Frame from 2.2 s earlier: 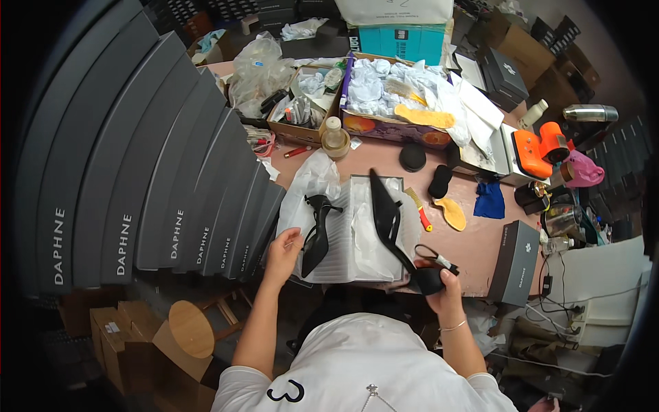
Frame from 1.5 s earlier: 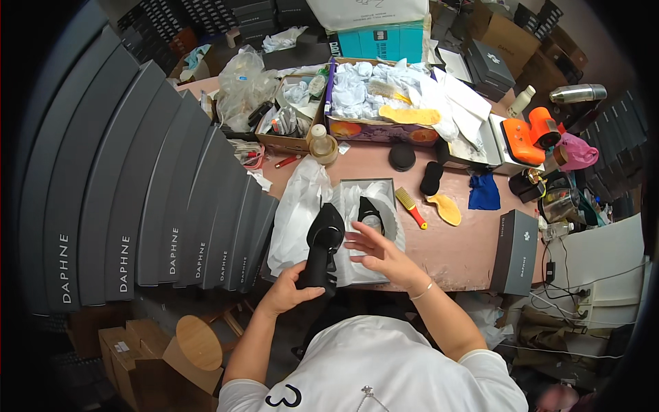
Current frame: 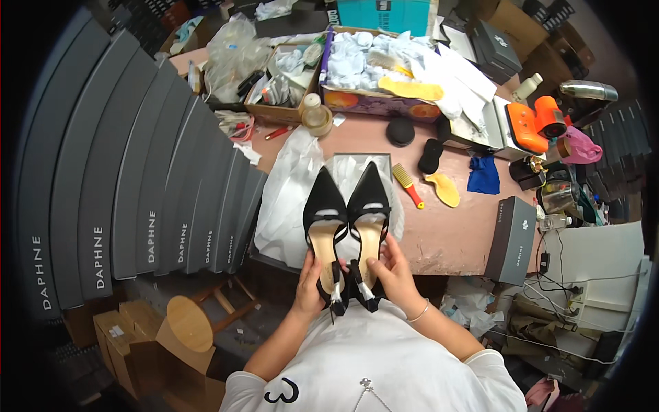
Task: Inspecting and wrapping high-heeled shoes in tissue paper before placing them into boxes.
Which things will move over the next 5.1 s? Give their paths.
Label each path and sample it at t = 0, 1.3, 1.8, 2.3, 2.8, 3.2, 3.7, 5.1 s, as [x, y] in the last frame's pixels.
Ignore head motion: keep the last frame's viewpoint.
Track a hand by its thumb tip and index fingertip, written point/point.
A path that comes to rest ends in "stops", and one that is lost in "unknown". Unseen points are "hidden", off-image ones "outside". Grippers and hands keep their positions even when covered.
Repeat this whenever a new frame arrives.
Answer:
black high-heeled shoe: [369, 227] [428, 225] stops
black high-heeled shoe: [325, 229] [420, 212] [439, 230] [349, 290] [308, 263] [256, 230] [395, 220] [362, 213]
white tissue shoe bag: [288, 196] [300, 166] [313, 182] [317, 253] [322, 295] [264, 231] [393, 231] [364, 217]
white ribbed wrapping sheet: [352, 196] [352, 196] [352, 196] [352, 196] [352, 196] [352, 196] [352, 196] [355, 228]
left hand: [316, 257]/[327, 246] [339, 182]/[338, 155] [290, 201]/[291, 190] [308, 293]/[331, 277] [333, 374]/[334, 359] [281, 265]/[270, 244] [415, 251]/[412, 224] [259, 119]/[251, 130]
right hand: [370, 260]/[379, 230] [406, 261]/[405, 225] [464, 259]/[416, 242] [351, 283]/[338, 258] [296, 281]/[314, 249] [379, 286]/[339, 275] [403, 267]/[393, 240] [370, 278]/[368, 273]

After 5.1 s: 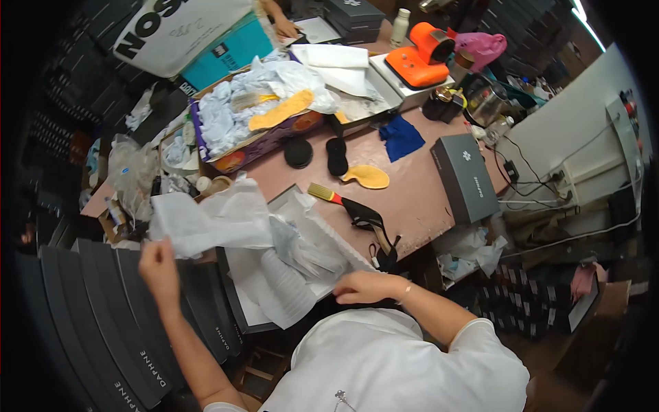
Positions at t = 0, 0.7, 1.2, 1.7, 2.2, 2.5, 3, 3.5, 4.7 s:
black high-heeled shoe: [372, 227] [393, 210] [331, 334] [328, 299] [363, 255] [380, 225] [393, 223] [323, 282] [307, 248]
white tissue shoe bag: [211, 219] [259, 243] [262, 279] [242, 324] [363, 265] [397, 237] [405, 238] [298, 279] [286, 246]
white ribbed wrapping sheet: [290, 276] [313, 277] stops
left hand: [164, 238]/[165, 249] [277, 299]/[274, 300] [264, 320]/[253, 303] [290, 334]/[281, 302] [412, 315]/[424, 293] [450, 307]/[468, 285] [319, 232]/[329, 224] [271, 289]/[228, 264] [322, 297]/[326, 274]
right hand: [341, 301]/[339, 295] [401, 248]/[395, 219] [388, 313]/[353, 321] [375, 278]/[354, 285] [412, 272]/[383, 264] [408, 246]/[392, 239] [423, 262]/[415, 258] [370, 282]/[372, 286] [335, 305]/[347, 301]

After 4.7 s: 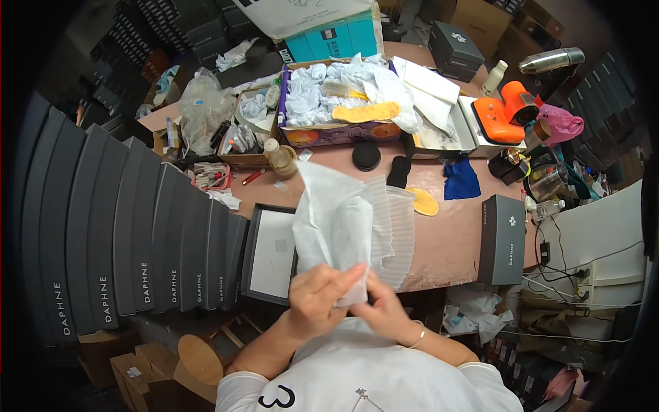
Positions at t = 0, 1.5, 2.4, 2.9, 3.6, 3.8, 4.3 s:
black high-heeled shoe: [350, 239] [263, 301] [379, 236] [430, 239] [445, 240] [445, 240] [464, 219]
white tissue shoe bag: [335, 229] [253, 297] [378, 240] [428, 241] [440, 239] [440, 239] [452, 221]
white ribbed wrapping sheet: [389, 227] [389, 227] [389, 227] [362, 228] [353, 239] [365, 237] [380, 229]
left hand: [344, 287]/[361, 267] [230, 306]/[258, 290] [374, 254]/[385, 240] [361, 273]/[355, 253] [313, 294]/[314, 284] [319, 268]/[315, 249] [342, 217]/[330, 196]
right hand: [348, 302]/[360, 302] [256, 294]/[264, 289] [390, 294]/[393, 252] [428, 256]/[443, 244] [324, 264]/[329, 258] [360, 255]/[366, 236] [466, 254]/[481, 231]

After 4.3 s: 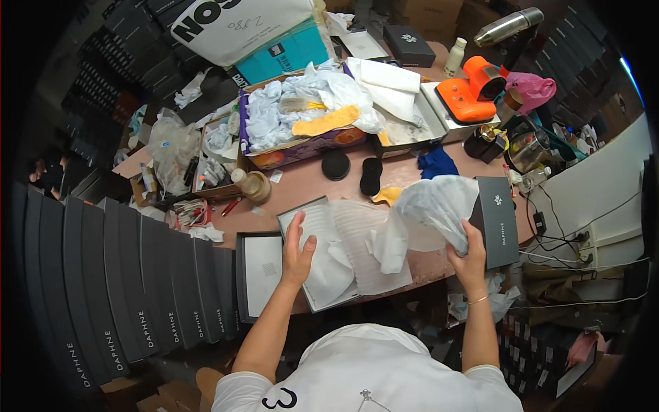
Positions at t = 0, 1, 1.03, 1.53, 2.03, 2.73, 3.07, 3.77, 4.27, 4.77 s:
black high-heeled shoe: [443, 211] [303, 240] [303, 240] hidden hidden hidden hidden hidden hidden hidden
white tissue shoe bag: [430, 216] [304, 244] [304, 244] hidden hidden hidden hidden hidden hidden hidden
gray shoebox base: [319, 252] [319, 252] [319, 252] [325, 263] [423, 235] hidden hidden [507, 224] stops
gray DAPHNE shoebox lid: [261, 275] [262, 268] [265, 267] [324, 256] [424, 230] hidden hidden [519, 221] stops
white ribbed wrapping sheet: [345, 247] [327, 258] [320, 258] hidden hidden hidden hidden hidden hidden hidden
gray DAPHNE shoebox lid: hidden hidden hidden hidden hidden hidden hidden [323, 267] [302, 255] [234, 277]
left hand: [315, 235]/[301, 215] [275, 295]/[269, 293] [271, 298]/[267, 297] [303, 264]/[297, 258] [380, 259]/[375, 238] [287, 315]/[274, 297] [263, 335]/[250, 317] [310, 277]/[305, 271] [303, 268]/[315, 267] [274, 288]/[262, 272]
right hand: [453, 246]/[464, 220] [331, 259]/[331, 235] [327, 262]/[325, 240] [342, 245]/[352, 232] [451, 238]/[449, 216] unknown

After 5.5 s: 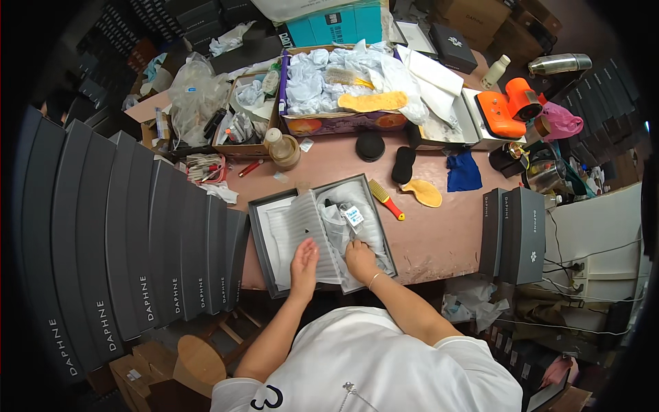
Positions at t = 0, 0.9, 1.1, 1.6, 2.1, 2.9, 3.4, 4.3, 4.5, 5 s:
black high-heeled shoe: [338, 221] [322, 214] [339, 247] [377, 195] [326, 277] [313, 274] [326, 278] [312, 283] [320, 296] [316, 279]
white tissue shoe bag: [345, 229] [293, 264] [293, 265] [265, 250] [266, 235] stops
white shoe toe insert: hidden hidden hidden [388, 200] [335, 263] [310, 261] [343, 226] [343, 226] [343, 226] [328, 281]
left hand: [312, 249]/[306, 238] [280, 245]/[294, 237] [265, 236]/[281, 232] [228, 225]/[229, 217] [309, 239]/[339, 248] [290, 259]/[326, 262] [295, 262]/[323, 258] [280, 237]/[288, 236] [293, 247]/[299, 239] [290, 273]/[321, 265]
right hand: [347, 255]/[350, 248] [301, 290]/[298, 278] [346, 260]/[334, 228] [396, 213]/[401, 204] [348, 247]/[345, 227] [349, 244]/[352, 234] [334, 271]/[335, 266] [277, 278]/[297, 282] [339, 296]/[328, 291] [346, 284]/[337, 275]

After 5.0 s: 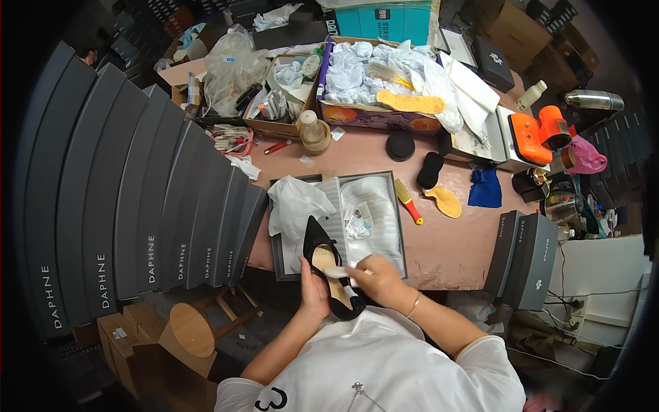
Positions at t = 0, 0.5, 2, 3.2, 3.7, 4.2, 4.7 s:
white ribbed wrapping sheet: [332, 211] [332, 211] [332, 211] [341, 225] [347, 225] [353, 227] [330, 219]
black high-heeled shoe: [328, 268] [322, 268] [327, 264] [300, 230] stops
white shoe toe insert: [340, 272] [318, 256] [321, 249] hidden hidden hidden hidden
black high-heeled shoe: hidden hidden hidden hidden [365, 198] [365, 198] [385, 219]
white tissue shoe bag: hidden hidden hidden hidden [371, 204] [371, 204] [394, 235]
left hand: [302, 258]/[334, 255] [320, 262]/[333, 263] [325, 260]/[338, 268] [366, 236]/[356, 222] [376, 241]/[377, 243] [403, 289]/[407, 276] [360, 232]/[375, 230]
right hand: [357, 278]/[350, 268] [363, 261]/[365, 254] [358, 235]/[358, 226] [388, 235]/[390, 229] [396, 228]/[397, 219] [381, 228]/[378, 208] [391, 203]/[395, 187]

